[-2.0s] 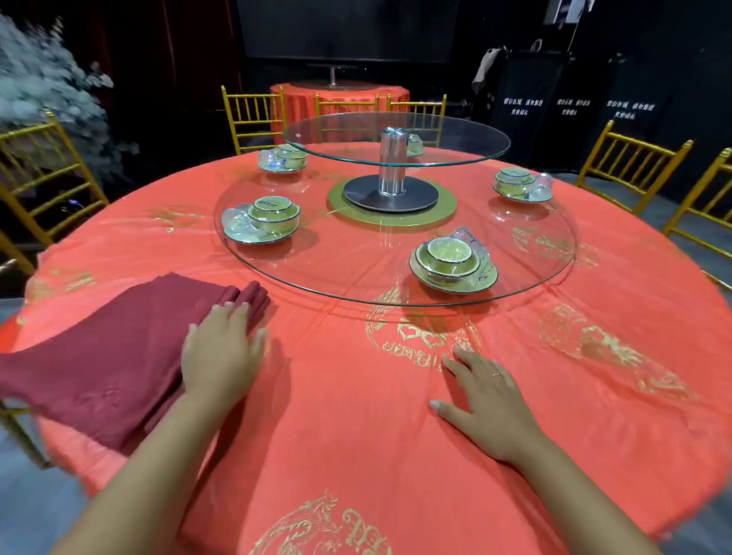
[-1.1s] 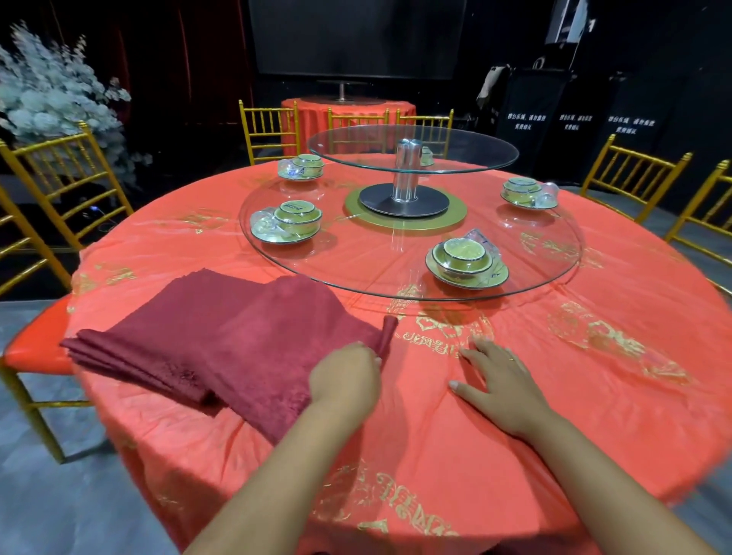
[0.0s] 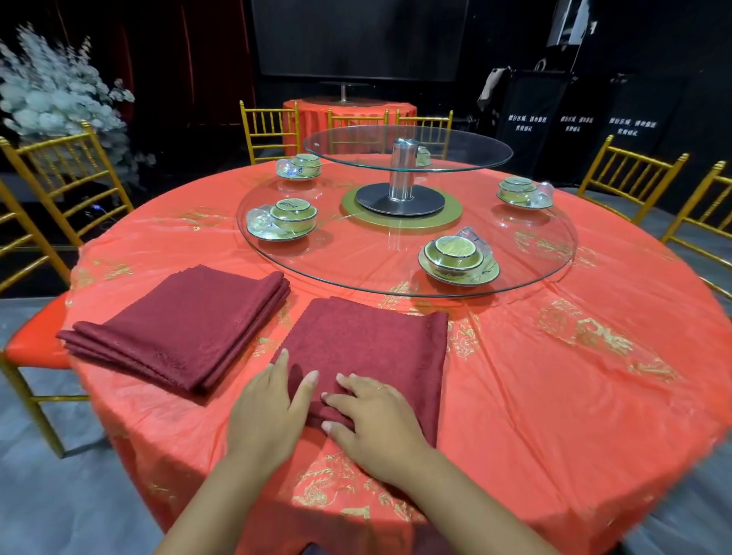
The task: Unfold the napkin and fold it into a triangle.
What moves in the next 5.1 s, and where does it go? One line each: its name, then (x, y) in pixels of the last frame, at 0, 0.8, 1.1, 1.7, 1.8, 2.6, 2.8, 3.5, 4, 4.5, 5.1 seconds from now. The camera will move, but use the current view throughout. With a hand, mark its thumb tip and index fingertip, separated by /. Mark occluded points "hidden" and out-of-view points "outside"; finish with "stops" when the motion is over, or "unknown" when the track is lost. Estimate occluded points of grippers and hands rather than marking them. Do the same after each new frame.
burgundy cloth napkin: (368, 360) (424, 397) (417, 392) (421, 406) (424, 405) (439, 397) (439, 364) (363, 368) (356, 372) (357, 377) (404, 408)
left hand: (310, 373)/(284, 348) (336, 398)/(305, 382) (380, 418)/(367, 366) (386, 353)/(370, 338) (390, 338)/(376, 327) (398, 333)/(391, 323) (386, 318)/(384, 304) (336, 320)/(340, 318) (339, 317)/(339, 314) (301, 290)/(295, 277) (394, 397)/(392, 352)
right hand: (324, 418)/(322, 383) (502, 390)/(536, 349) (446, 402)/(462, 353) (482, 377)/(490, 358) (498, 365)/(506, 350) (555, 340)/(570, 351) (555, 293)/(569, 301) (373, 307)/(377, 313) (372, 316)/(376, 309) (505, 370)/(492, 357) (543, 403)/(532, 384)

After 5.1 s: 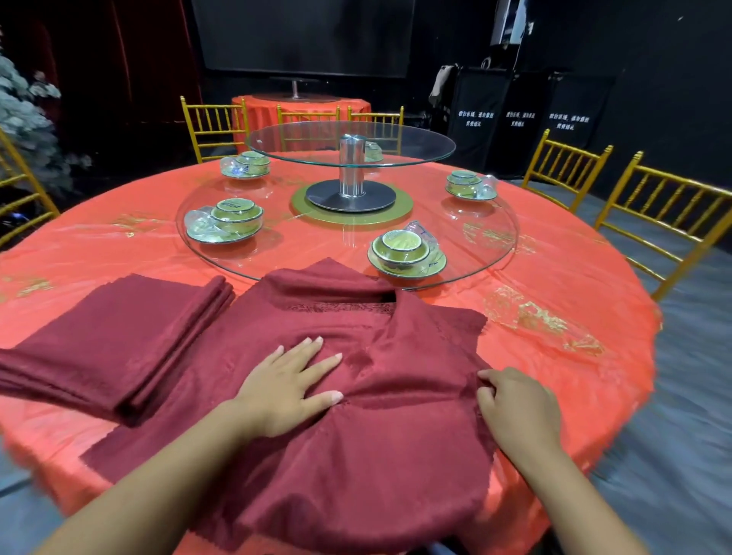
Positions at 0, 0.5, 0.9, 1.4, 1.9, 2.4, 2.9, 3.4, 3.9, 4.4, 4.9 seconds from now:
burgundy cloth napkin: (349, 406) (330, 390) (333, 406) (354, 373) (348, 365) (340, 372) (348, 363) (353, 373) (328, 350) (345, 342) (339, 340)
left hand: (340, 396)/(341, 350) (378, 491)/(391, 409) (364, 523)/(389, 479) (341, 375)/(346, 393) (330, 347)/(309, 338) (323, 423)/(310, 367) (358, 419)/(360, 376) (306, 301)/(301, 304) (386, 415)/(371, 363) (366, 380)/(354, 338) (387, 394)/(374, 347)
right hand: (486, 386)/(477, 369) (423, 493)/(398, 430) (421, 456)/(407, 442) (475, 482)/(438, 446) (428, 348)/(447, 357) (444, 353)/(456, 358) (427, 350)/(438, 347) (433, 343)/(439, 343) (440, 320)/(445, 327) (397, 371)/(405, 333) (395, 373)/(404, 331)

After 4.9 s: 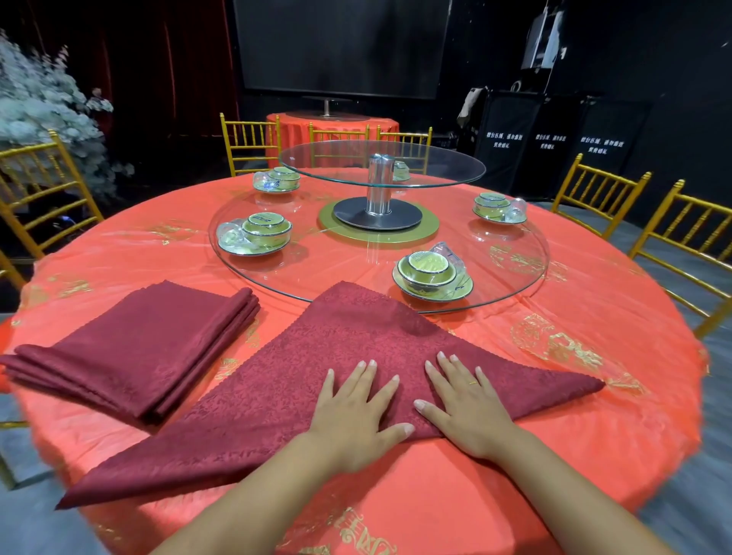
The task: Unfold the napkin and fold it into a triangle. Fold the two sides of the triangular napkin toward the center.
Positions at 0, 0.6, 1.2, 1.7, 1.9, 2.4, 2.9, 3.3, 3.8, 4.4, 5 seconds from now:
burgundy cloth napkin: (360, 360) (362, 364) (357, 365) (353, 364) (349, 378) (339, 382) (336, 381) (348, 372) (350, 405) (374, 390) (372, 393)
left hand: (408, 422)/(395, 371) (409, 428)/(395, 373) (409, 430)/(395, 373) (390, 430)/(381, 374) (326, 438)/(327, 380) (268, 465)/(280, 410) (253, 464)/(265, 461) (255, 458)/(267, 434) (221, 339)/(230, 319) (303, 330)/(295, 313) (354, 418)/(348, 359)
right hand: (417, 399)/(427, 356) (436, 412)/(445, 367) (442, 393)/(457, 351) (397, 404)/(409, 364) (397, 404)/(409, 364) (397, 405)/(410, 365) (317, 484)/(310, 443) (317, 422)/(306, 410) (332, 481)/(350, 498) (337, 475)/(345, 417) (331, 496)/(341, 419)

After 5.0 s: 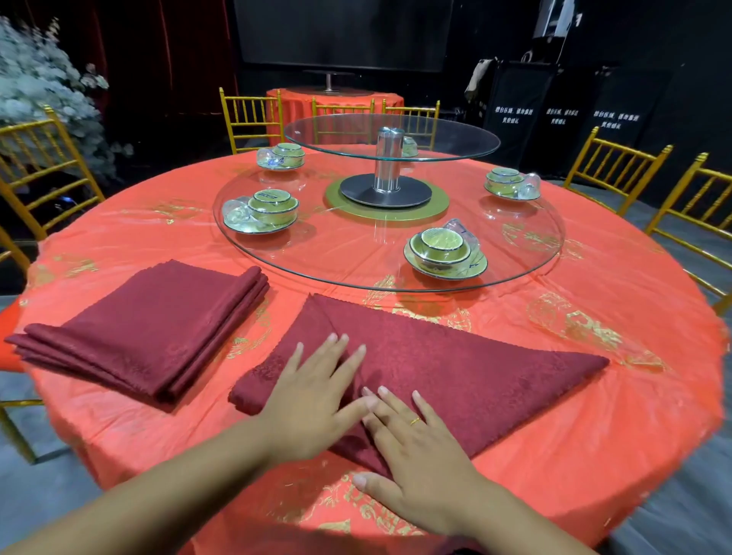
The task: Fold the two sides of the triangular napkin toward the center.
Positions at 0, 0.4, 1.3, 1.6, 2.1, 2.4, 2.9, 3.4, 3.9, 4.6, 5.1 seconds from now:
burgundy cloth napkin: (389, 372) (387, 372) (393, 373) (393, 373) (389, 375) (388, 380) (393, 380) (392, 381) (360, 381) (355, 377) (361, 380)
left hand: (371, 397)/(362, 338) (317, 419)/(309, 349) (346, 332)/(326, 300) (349, 324)/(329, 292) (368, 403)/(345, 343) (370, 411)/(345, 344) (372, 413)/(346, 343) (371, 411)/(346, 343) (373, 408)/(345, 341) (373, 408)/(368, 355) (373, 408)/(367, 352)
right hand: (350, 473)/(356, 398) (352, 476)/(358, 395) (352, 475)/(366, 427) (352, 473)/(365, 414) (370, 470)/(365, 397) (487, 400)/(484, 358) (557, 364)/(562, 353) (531, 337)/(530, 330) (371, 324)/(346, 310) (362, 362)/(359, 327) (379, 424)/(384, 367)

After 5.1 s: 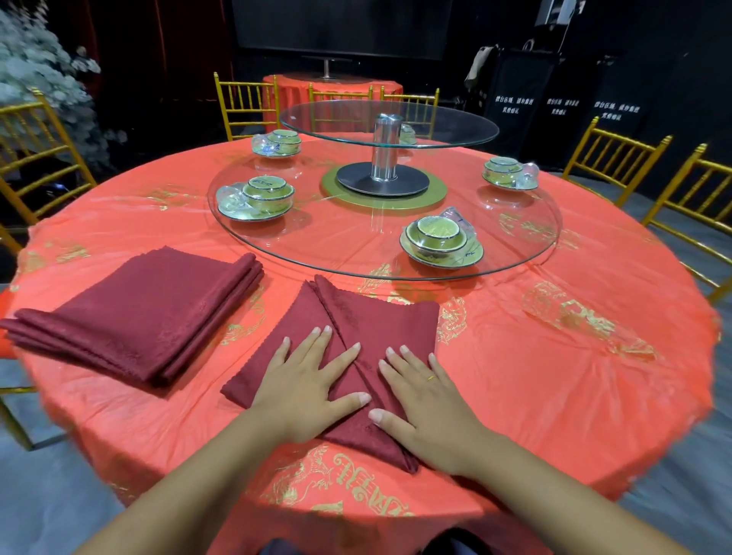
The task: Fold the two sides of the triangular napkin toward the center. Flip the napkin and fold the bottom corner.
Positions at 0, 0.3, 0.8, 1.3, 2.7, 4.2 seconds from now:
burgundy cloth napkin: (355, 366) (352, 368) (354, 364) (356, 363) (354, 378) (355, 388)
left hand: (366, 394)/(361, 339) (365, 394)/(357, 336) (367, 385)/(348, 326) (384, 386)/(378, 335) (376, 402)/(382, 353) (308, 340)/(298, 344)
right hand: (371, 410)/(377, 354) (396, 444)/(390, 380) (400, 445)/(390, 377) (396, 458)/(382, 390) (436, 332)/(430, 323) (399, 332)/(409, 340)

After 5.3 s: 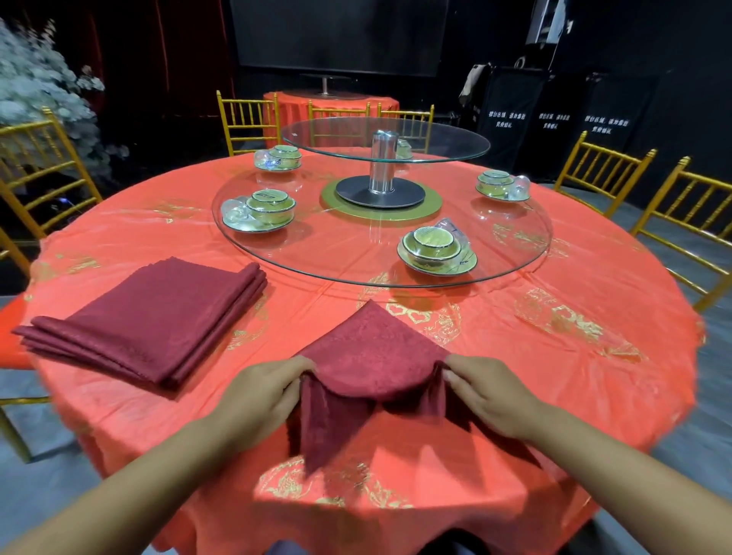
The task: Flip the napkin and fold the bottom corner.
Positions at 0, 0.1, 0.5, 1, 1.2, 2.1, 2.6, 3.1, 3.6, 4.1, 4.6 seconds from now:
left hand: (302, 374)/(316, 368) (314, 371)/(313, 366) (315, 379)/(316, 357) (385, 368)/(385, 324) (389, 374)/(389, 327) (400, 398)/(390, 331) (401, 401)/(391, 331) (400, 413)/(390, 331) (394, 402)/(376, 329) (307, 413)/(316, 360) (362, 416)/(364, 403)
right hand: (440, 370)/(442, 386) (439, 355)/(454, 372) (443, 350)/(451, 361) (433, 349)/(445, 356) (429, 349)/(445, 355) (438, 346)/(453, 345) (417, 388)/(426, 343) (382, 371)/(404, 326) (371, 380)/(397, 332) (370, 381)/(397, 330) (394, 362)/(405, 320)

